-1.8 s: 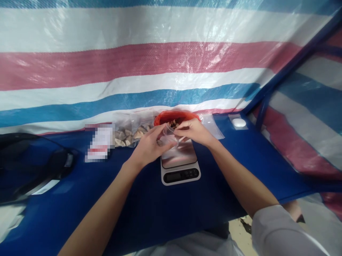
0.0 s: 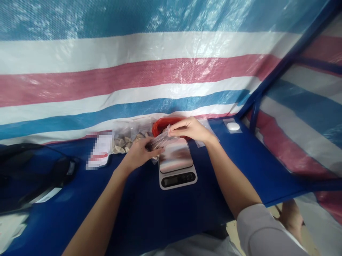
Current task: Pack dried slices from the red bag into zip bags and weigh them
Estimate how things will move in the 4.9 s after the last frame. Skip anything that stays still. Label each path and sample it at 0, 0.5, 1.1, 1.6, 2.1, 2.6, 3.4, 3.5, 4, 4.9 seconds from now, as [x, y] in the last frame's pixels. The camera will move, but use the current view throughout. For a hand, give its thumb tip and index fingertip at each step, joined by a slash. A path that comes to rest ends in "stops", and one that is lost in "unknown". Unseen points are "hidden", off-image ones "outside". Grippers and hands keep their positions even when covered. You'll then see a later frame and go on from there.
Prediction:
clear zip bag: [159, 142] [160, 125] [163, 121] [165, 118] [166, 117] [164, 116] [165, 113] [165, 115] [159, 116] [155, 121]
left hand: [164, 149]/[157, 144] [159, 133]/[152, 126] [159, 124]/[152, 114] [162, 118]/[160, 113] [163, 113]/[162, 114] [155, 111]/[154, 115] [159, 106]/[158, 111] [158, 107]/[157, 112] [153, 111]/[152, 115] [150, 113]/[148, 116]
right hand: [169, 136]/[167, 133] [175, 113]/[173, 110] [177, 115]/[176, 117] [178, 119]/[177, 120] [179, 122]/[177, 124] [177, 122]/[176, 125] [178, 121]/[177, 123] [177, 122]/[176, 124] [171, 125]/[170, 125] [171, 122]/[171, 122]

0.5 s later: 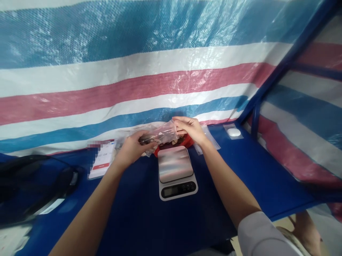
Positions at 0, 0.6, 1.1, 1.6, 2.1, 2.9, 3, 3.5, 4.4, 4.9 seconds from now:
clear zip bag: [160, 134] [163, 130] [165, 127] [166, 126] [164, 125] [165, 122] [165, 124] [159, 126] [155, 131] [171, 144]
left hand: [158, 143]/[152, 135] [159, 133]/[152, 123] [162, 127]/[160, 122] [162, 123]/[162, 123] [155, 121]/[154, 124] [158, 116]/[157, 120] [157, 117]/[157, 122] [153, 121]/[152, 124] [150, 124]/[148, 126] [160, 141]/[158, 143]
right hand: [173, 123]/[171, 119] [176, 124]/[176, 125] [178, 127]/[177, 128] [179, 130]/[177, 132] [177, 130]/[176, 132] [178, 129]/[177, 131] [177, 130]/[176, 132] [171, 133]/[170, 133] [170, 131]/[170, 131] [183, 140]/[182, 138]

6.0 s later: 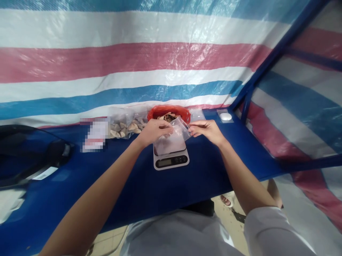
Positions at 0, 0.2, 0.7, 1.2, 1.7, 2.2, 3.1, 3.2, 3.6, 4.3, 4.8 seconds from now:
clear zip bag: [174, 134] [180, 131] [196, 127] [199, 119] stops
left hand: [175, 131]/[172, 133] [179, 128]/[177, 131] [190, 127]/[189, 125] [199, 135]/[200, 131] [203, 138]/[201, 135] [207, 137]/[201, 133] [205, 137]/[199, 133] [205, 137]/[200, 133] [190, 133]/[189, 128] [143, 149]/[141, 139] [144, 149]/[142, 139]
right hand: [190, 129]/[188, 125] [194, 125]/[192, 123] [202, 115]/[201, 117] [201, 107]/[202, 109] [199, 111]/[198, 110] [195, 116]/[191, 112] [193, 119]/[188, 116] [195, 118]/[189, 115] [197, 126]/[193, 122] [188, 143]/[185, 137] [188, 143]/[184, 137]

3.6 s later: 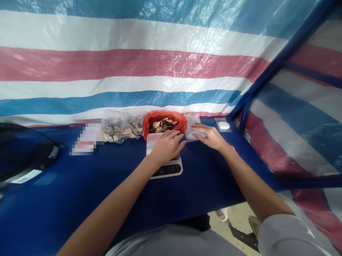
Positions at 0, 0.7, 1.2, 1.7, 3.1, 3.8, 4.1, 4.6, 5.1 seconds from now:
clear zip bag: [131, 128] [131, 128] [131, 128] [131, 128] [130, 129] [150, 137] [154, 144] stops
left hand: [185, 142]/[184, 137] [135, 155]/[134, 145] [136, 156]/[136, 145] [136, 155]/[135, 146] [131, 127]/[132, 123] [141, 142]/[140, 142] [140, 146]/[138, 144] [133, 143]/[128, 138] [156, 139]/[155, 140]
right hand: [194, 134]/[189, 130] [183, 152]/[180, 144] [183, 152]/[180, 144] [183, 152]/[179, 145] [187, 143]/[183, 138] [170, 135]/[168, 124] [166, 136]/[167, 130] [164, 138]/[166, 134] [153, 136]/[154, 131]

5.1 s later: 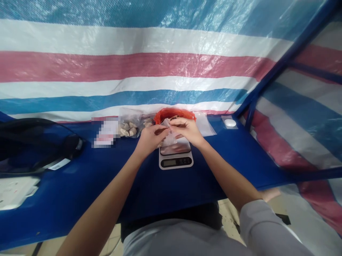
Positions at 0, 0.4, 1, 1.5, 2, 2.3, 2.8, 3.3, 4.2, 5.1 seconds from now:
clear zip bag: [167, 137] [165, 136] [164, 134] [165, 134] [162, 135] [163, 135] [163, 132] [165, 129] [162, 131] [163, 109]
left hand: [171, 131]/[169, 133] [171, 122]/[169, 129] [172, 123]/[169, 128] [170, 126]/[166, 131] [167, 124]/[163, 131] [165, 126]/[162, 131] [163, 125]/[162, 121] [169, 133]/[167, 118] [167, 132]/[166, 123] [161, 113]/[154, 107]
right hand: [169, 128]/[169, 124] [169, 122]/[167, 120] [167, 129]/[169, 132] [170, 127]/[171, 128] [169, 127]/[169, 129] [168, 129]/[170, 131] [171, 126]/[172, 127] [172, 123]/[172, 126] [164, 124]/[163, 126] [180, 97]/[178, 98]

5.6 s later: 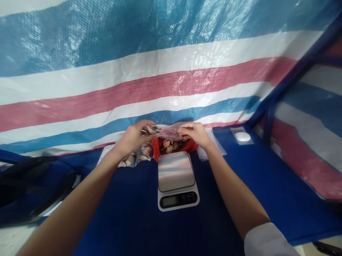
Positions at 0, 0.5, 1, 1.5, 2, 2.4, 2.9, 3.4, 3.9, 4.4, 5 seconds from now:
clear zip bag: [163, 132] [159, 132] [161, 130] [163, 132] [162, 129] [159, 128] [158, 129] [152, 126] [149, 130] [164, 148] [172, 171]
left hand: [158, 135]/[155, 125] [154, 134]/[153, 123] [153, 127]/[152, 127] [157, 127]/[156, 125] [153, 126]/[151, 126] [149, 123]/[148, 124] [150, 124]/[149, 125] [144, 120]/[144, 121] [141, 128]/[141, 129] [153, 150]/[154, 149] [174, 160]/[175, 155]
right hand: [178, 130]/[177, 131] [173, 133]/[172, 135] [175, 132]/[173, 133] [176, 134]/[174, 135] [177, 133]/[175, 134] [175, 132]/[173, 132] [172, 136]/[172, 137] [170, 134]/[169, 134] [167, 129]/[167, 129] [177, 146]/[178, 143] [182, 162]/[183, 155]

